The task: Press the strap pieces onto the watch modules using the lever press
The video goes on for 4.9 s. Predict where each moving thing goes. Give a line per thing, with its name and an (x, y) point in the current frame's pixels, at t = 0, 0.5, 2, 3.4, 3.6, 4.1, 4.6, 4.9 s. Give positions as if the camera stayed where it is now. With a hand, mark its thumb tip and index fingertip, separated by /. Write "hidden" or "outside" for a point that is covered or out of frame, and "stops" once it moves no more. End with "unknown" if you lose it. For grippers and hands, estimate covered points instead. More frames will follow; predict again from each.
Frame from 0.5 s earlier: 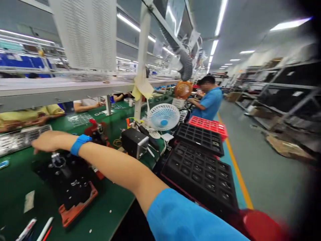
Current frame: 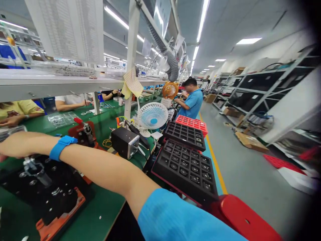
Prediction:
round black watch module: hidden hidden outside (85, 221) stops

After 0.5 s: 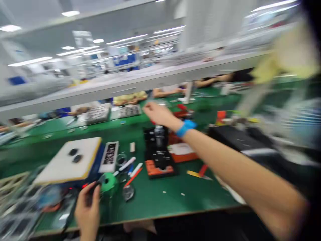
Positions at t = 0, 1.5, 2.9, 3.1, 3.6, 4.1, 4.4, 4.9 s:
black strap piece with metal tip: (92, 191) outside (154, 191) stops
round black watch module: (73, 152) (137, 187) (169, 187) stops
left hand: (105, 181)/(102, 178) outside/(118, 238) (157, 192)/(155, 189) stops
right hand: (148, 107)/(150, 107) (132, 190)/(130, 187) (171, 189)/(170, 184) (172, 190)/(170, 185) (171, 190)/(169, 185) (171, 190)/(168, 185) stops

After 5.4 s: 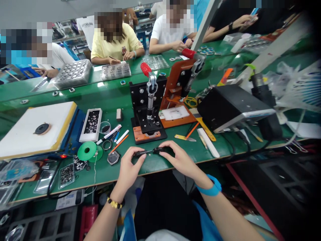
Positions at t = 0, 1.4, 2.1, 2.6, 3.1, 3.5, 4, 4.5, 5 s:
black strap piece with metal tip: (142, 153) (153, 159) (153, 160) (152, 158) (139, 135) (135, 133) stops
round black watch module: (157, 150) (168, 156) (168, 156) (167, 154) (153, 133) (151, 132) stops
left hand: (144, 154)/(144, 152) (149, 164)/(149, 153) (151, 163)/(151, 157) (151, 162)/(150, 157) (137, 138)/(137, 133) (136, 135)/(134, 130) (135, 134)/(132, 131) (135, 135)/(133, 133) (131, 133)/(132, 133)
right hand: (161, 151)/(160, 148) (175, 161)/(173, 151) (172, 160)/(171, 151) (176, 161)/(172, 155) (160, 138)/(157, 132) (157, 136)/(156, 131) (157, 138)/(157, 129) (153, 140)/(153, 134) (158, 51)/(154, 46)

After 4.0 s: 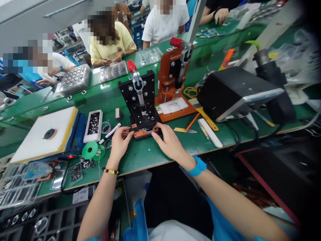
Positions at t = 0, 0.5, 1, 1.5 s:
red-handled lever of the black press: (131, 66) (131, 66) (131, 66) (151, 103)
right hand: (153, 133)/(154, 124) (150, 135)/(151, 129) (134, 50)/(131, 45) (136, 84)/(141, 105)

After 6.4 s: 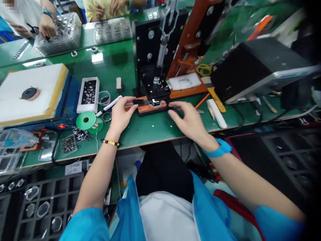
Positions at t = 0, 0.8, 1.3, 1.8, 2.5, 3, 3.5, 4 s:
black strap piece with metal tip: (139, 102) (147, 104) (155, 128) (153, 130) (145, 130) (147, 132) stops
round black watch module: (155, 101) (161, 102) (160, 132) (166, 133) (161, 127) (163, 129) stops
left hand: (136, 105)/(135, 99) (146, 108)/(142, 103) (157, 130)/(155, 123) (153, 132)/(149, 126) (139, 128)/(134, 129) (140, 136)/(140, 132) (141, 136)/(139, 131) (141, 137)/(139, 128)

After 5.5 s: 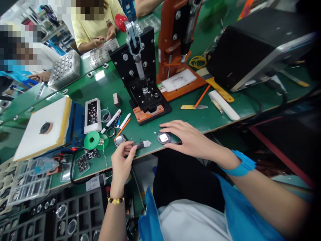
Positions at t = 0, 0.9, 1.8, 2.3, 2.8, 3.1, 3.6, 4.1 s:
black strap piece with metal tip: (142, 145) (141, 144) (149, 143) (148, 143) (147, 143) (145, 145) (147, 146) (148, 144)
round black watch module: (164, 138) (181, 122) (168, 134) (167, 135) (165, 135) (164, 137) stops
left hand: (136, 146)/(133, 143) (138, 148)/(137, 144) (146, 149)/(142, 143) (146, 149)/(142, 143) (145, 148)/(142, 143) (144, 149)/(142, 144) (145, 151)/(145, 146) (147, 149)/(146, 143)
right hand: (165, 145)/(161, 133) (189, 124)/(172, 120) (169, 141)/(163, 129) (167, 141)/(162, 129) (166, 142)/(162, 130) (165, 142)/(160, 131) (168, 144)/(165, 131) (163, 143)/(164, 130)

